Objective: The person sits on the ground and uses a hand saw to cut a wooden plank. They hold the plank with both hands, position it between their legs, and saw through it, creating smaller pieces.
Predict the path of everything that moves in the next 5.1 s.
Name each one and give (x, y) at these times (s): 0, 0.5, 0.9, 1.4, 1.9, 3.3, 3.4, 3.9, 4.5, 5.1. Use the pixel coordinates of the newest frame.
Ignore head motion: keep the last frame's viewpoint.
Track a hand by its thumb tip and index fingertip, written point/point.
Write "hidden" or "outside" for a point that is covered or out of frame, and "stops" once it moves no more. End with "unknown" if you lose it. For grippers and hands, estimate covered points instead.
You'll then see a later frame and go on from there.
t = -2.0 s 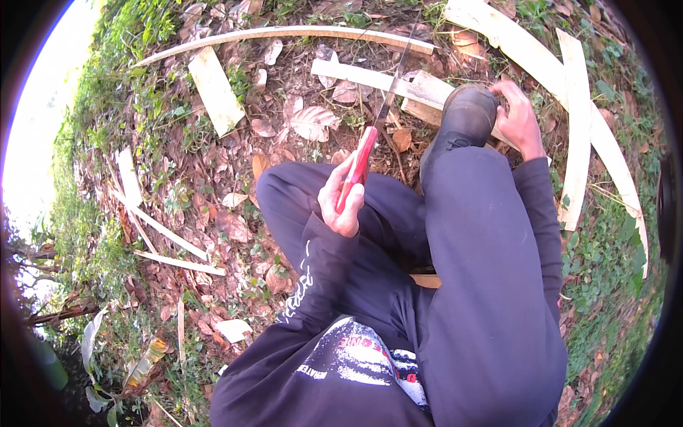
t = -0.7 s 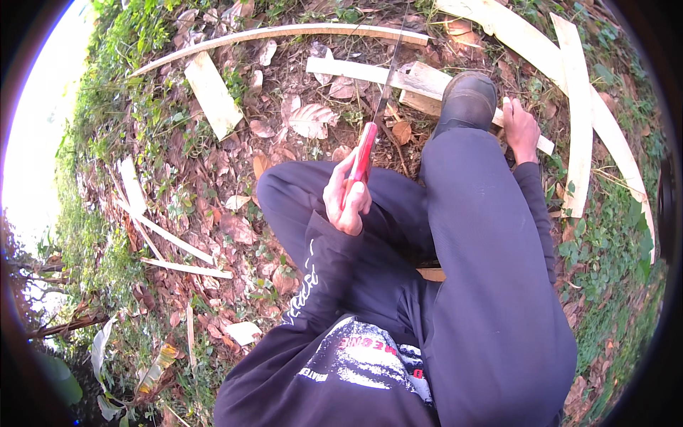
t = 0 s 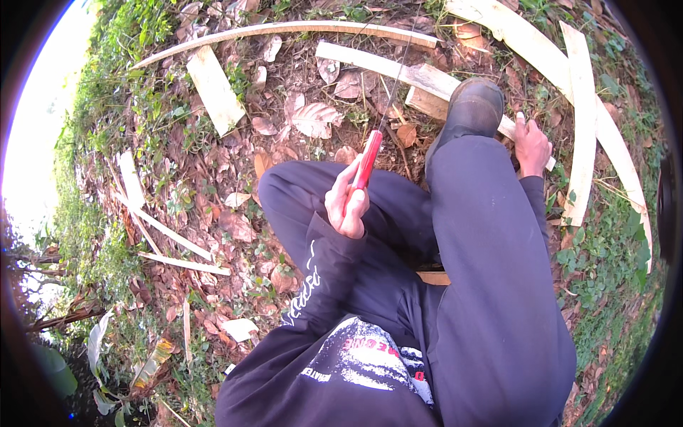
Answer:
hand saw with red handle: (379, 128) (381, 131) (387, 112) (393, 109) (388, 114) (378, 133) (379, 131) (379, 135) (369, 126) (367, 157)
left hand: (360, 194)/(355, 158) (360, 192)/(356, 160) (368, 172)/(366, 141) (371, 170)/(369, 140) (363, 178)/(362, 146) (354, 198)/(352, 162) (355, 197)/(353, 161) (355, 201)/(353, 166) (321, 193)/(338, 166) (342, 217)/(343, 182)

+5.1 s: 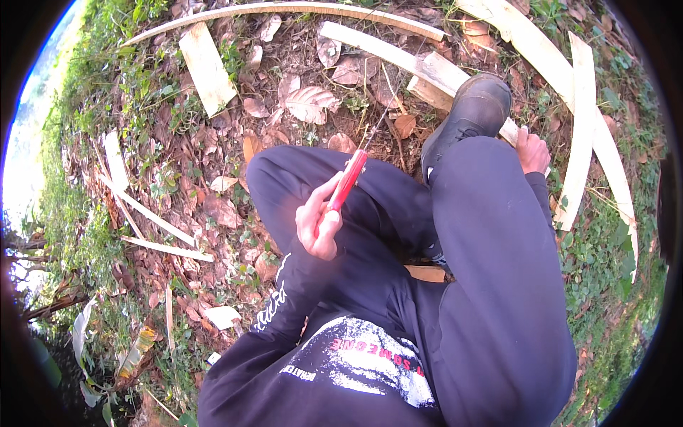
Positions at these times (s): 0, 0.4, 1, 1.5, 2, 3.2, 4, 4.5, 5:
hand saw with red handle: (365, 147) (376, 137) (392, 114) (392, 98) (401, 80) (379, 137) (390, 112) (384, 129) (381, 126)
left hand: (336, 209)/(338, 171) (347, 198)/(348, 162) (361, 174)/(361, 142) (374, 156)/(372, 127) (374, 146)/(374, 119) (359, 187)/(358, 155) (365, 171)/(361, 143) (360, 178)/(359, 149) (361, 170)/(361, 143)

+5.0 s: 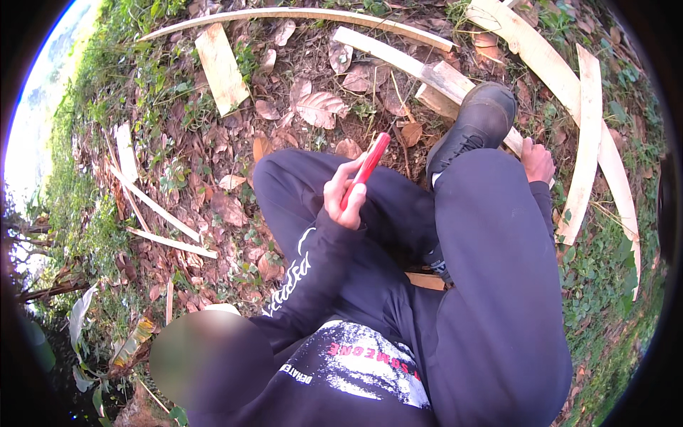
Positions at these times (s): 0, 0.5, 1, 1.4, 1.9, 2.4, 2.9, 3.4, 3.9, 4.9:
hand saw with red handle: (387, 131) (406, 109) (406, 85) (411, 90) (418, 76) (412, 78) (405, 93) (396, 100) (392, 106) (386, 129)
narrow pale wooden plank: (447, 88) (453, 87) (442, 84) (451, 87) (456, 82) (457, 77) (445, 85) stops
left hand: (366, 173)/(367, 148) (377, 156)/(377, 132) (382, 134)/(382, 116) (385, 142)/(383, 120) (395, 131)/(394, 108) (390, 133)/(390, 112) (382, 144)/(383, 123) (365, 151)/(367, 130) (360, 152)/(365, 132) (366, 164)/(368, 143)

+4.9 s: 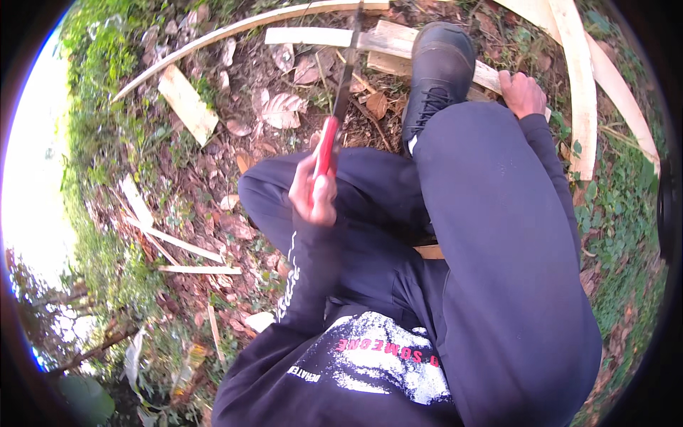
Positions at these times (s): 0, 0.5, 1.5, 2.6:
hand saw with red handle: (336, 115) (341, 92) (351, 71) (335, 101)
narrow pale wooden plank: (403, 48) (403, 40) (421, 21) (410, 50)
left hand: (325, 157)/(324, 134) (333, 147)/(328, 125) (344, 149)/(335, 125) (318, 170)/(318, 138)

